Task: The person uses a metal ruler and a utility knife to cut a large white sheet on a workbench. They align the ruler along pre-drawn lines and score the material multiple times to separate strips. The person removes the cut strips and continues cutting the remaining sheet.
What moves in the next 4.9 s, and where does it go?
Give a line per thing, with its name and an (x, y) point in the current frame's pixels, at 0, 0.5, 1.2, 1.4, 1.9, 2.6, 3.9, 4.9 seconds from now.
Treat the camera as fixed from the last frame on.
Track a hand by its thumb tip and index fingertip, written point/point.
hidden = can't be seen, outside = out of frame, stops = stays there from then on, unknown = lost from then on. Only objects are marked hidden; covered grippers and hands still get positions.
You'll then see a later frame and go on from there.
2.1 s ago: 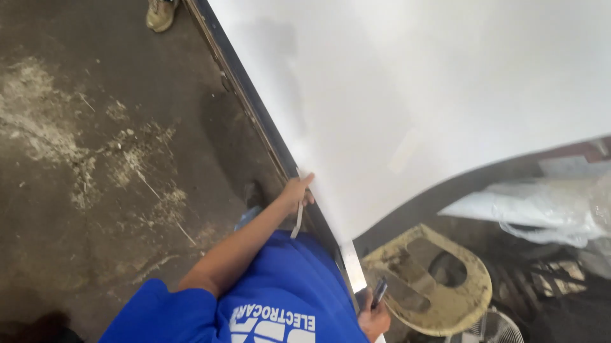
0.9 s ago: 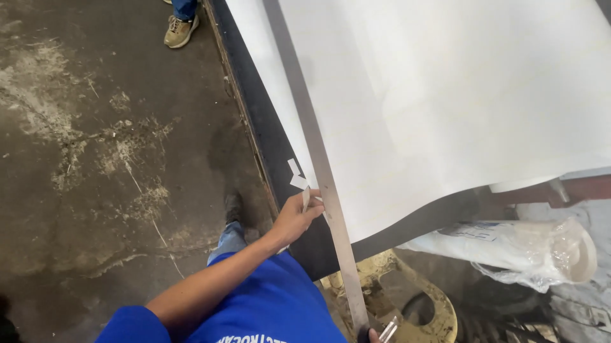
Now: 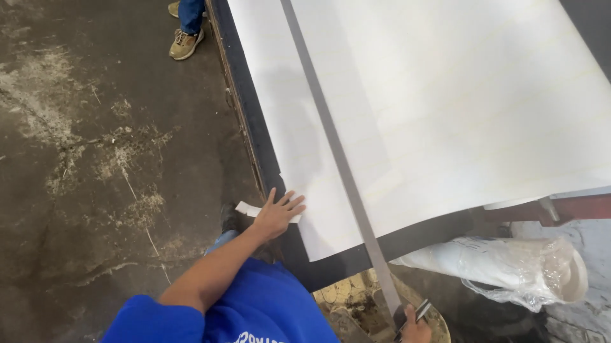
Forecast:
long metal ruler: (334, 141) (334, 168) (329, 152) (329, 152) (329, 152) (329, 152) (323, 148) (342, 167)
utility knife: (416, 316) (377, 288) (318, 216) (318, 215) (323, 205) (301, 160) (361, 225) (393, 260)
small white paper template strip: (263, 212) (253, 197) (240, 162) (234, 125) (205, 45) outside (241, 111) (281, 203)
large white sheet: (425, 100) (414, 110) (406, 95) (406, 95) (386, 61) (392, 58) (411, 105) (411, 105)
left hand: (284, 215)/(305, 205) (286, 202)/(303, 183) (265, 155)/(277, 145) (255, 117)/(269, 104) (236, 44)/(241, 44) outside (265, 118)/(280, 111) (301, 210)/(322, 200)
right hand: (410, 301)/(407, 324) (379, 279)/(382, 278) (315, 214)/(320, 215) (317, 210)/(318, 217) (323, 195)/(330, 201) (301, 157)/(298, 167) (358, 221)/(352, 233) (388, 259)/(391, 279)

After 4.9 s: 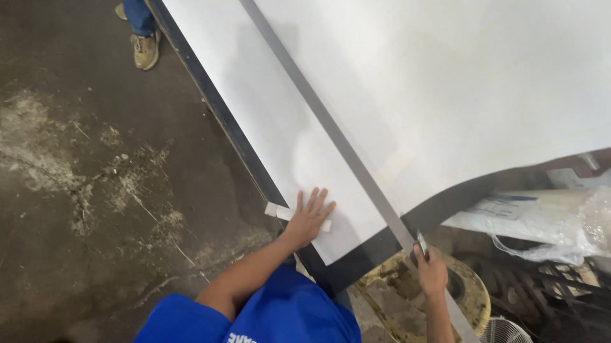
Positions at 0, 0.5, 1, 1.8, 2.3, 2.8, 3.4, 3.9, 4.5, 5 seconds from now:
long metal ruler: (348, 155) (386, 136) (373, 112) (426, 209) stops
utility knife: (423, 247) (459, 244) (443, 231) (361, 238) (367, 196) (352, 217) (371, 207) (379, 208) stops
small white paper template strip: (294, 216) (294, 218) (296, 225) (334, 279) (343, 222) (311, 210) (346, 232) (348, 236) stops
left hand: (316, 218)/(336, 203) (310, 219)/(336, 202) (312, 220)/(335, 201) (355, 264)/(361, 265) (331, 238)/(331, 241) (327, 216)/(331, 207) (332, 241)/(332, 236) (325, 247)/(329, 237) (324, 254)/(350, 233) (323, 258)/(349, 234)
right hand: (418, 247)/(425, 267) (454, 243)/(456, 256) (442, 225)/(441, 224) (354, 249)/(347, 242) (357, 205)/(365, 197) (338, 228)/(342, 225) (372, 221)/(378, 218) (371, 224)/(384, 219) stops

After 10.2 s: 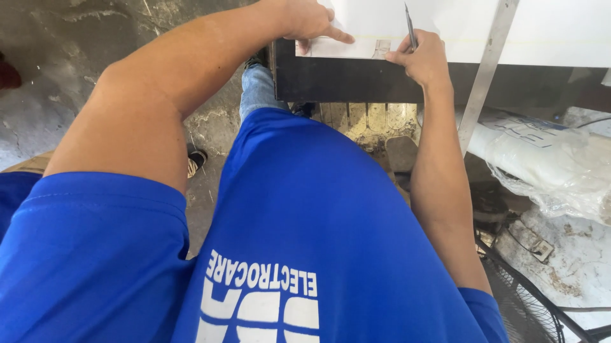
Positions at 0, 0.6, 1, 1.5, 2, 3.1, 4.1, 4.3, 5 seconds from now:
utility knife: (411, 29) (414, 28) (404, 27) (406, 29) (347, 79) (311, 65) (403, 55) (381, 74) (372, 70)
left hand: (302, 48)/(351, 37) (310, 49)/(350, 39) (335, 47)/(327, 38) (302, 54)/(364, 44) (298, 52)/(361, 45) (296, 52)/(360, 42) (299, 48)/(329, 45) (299, 47)/(340, 45) (294, 52)/(352, 54)
right hand: (387, 55)/(403, 53) (388, 50)/(404, 52) (374, 48)/(399, 51) (377, 49)/(402, 52) (343, 83)/(343, 87) (306, 74)/(312, 85) (399, 60)/(388, 78) (377, 76)/(378, 89) (367, 76)/(370, 85)

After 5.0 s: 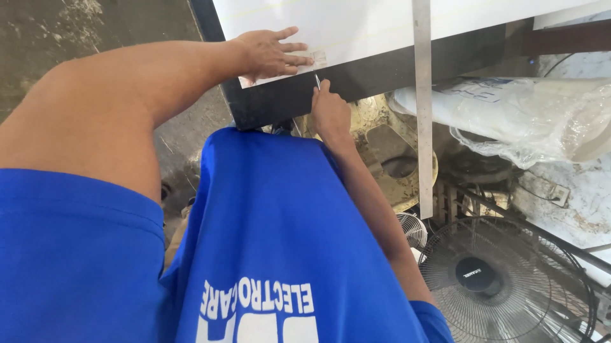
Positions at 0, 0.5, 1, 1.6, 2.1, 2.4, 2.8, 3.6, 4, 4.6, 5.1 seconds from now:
utility knife: (318, 82) (317, 80) (316, 81) (327, 89) (330, 75) (330, 76) (328, 78) (327, 101) (280, 67) (125, 16) outside
small white paper template strip: (287, 68) (287, 68) (286, 70) (285, 70) (285, 68) (285, 68) (284, 74) (268, 54) (174, 90) (88, 35) outside
left hand: (246, 85)/(298, 72) (247, 87)/(299, 73) (246, 88)/(298, 74) (245, 87)/(298, 73) (245, 86)/(296, 73) (244, 86)/(296, 73) (244, 88)/(296, 74) (266, 84)/(267, 55) (166, 115)/(168, 75) (63, 51)/(65, 17) outside
right hand: (315, 88)/(321, 95) (315, 88)/(320, 96) (315, 88)/(319, 96) (324, 93)/(329, 104) (328, 83)/(333, 94) (328, 83)/(333, 93) (328, 82)/(331, 94) (317, 104)/(315, 111) (303, 38)/(296, 39) (86, 28)/(118, 32) outside

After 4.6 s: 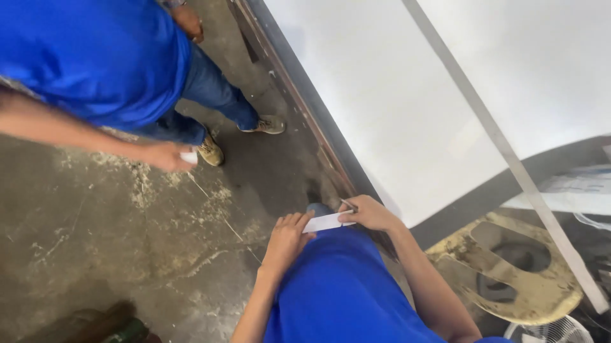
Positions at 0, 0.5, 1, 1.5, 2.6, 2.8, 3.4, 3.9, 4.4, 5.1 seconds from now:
utility knife: (348, 206) (305, 85) (295, 36) outside outside outside outside outside outside outside
small white paper template strip: (327, 222) (271, 90) (286, 13) outside outside outside outside outside outside outside
left hand: (310, 235)/(314, 216) (255, 88)/(249, 90) outside outside outside outside outside outside outside outside
right hand: (332, 219)/(339, 215) (289, 92)/(295, 96) (282, 33)/(289, 41) outside outside outside outside outside outside outside

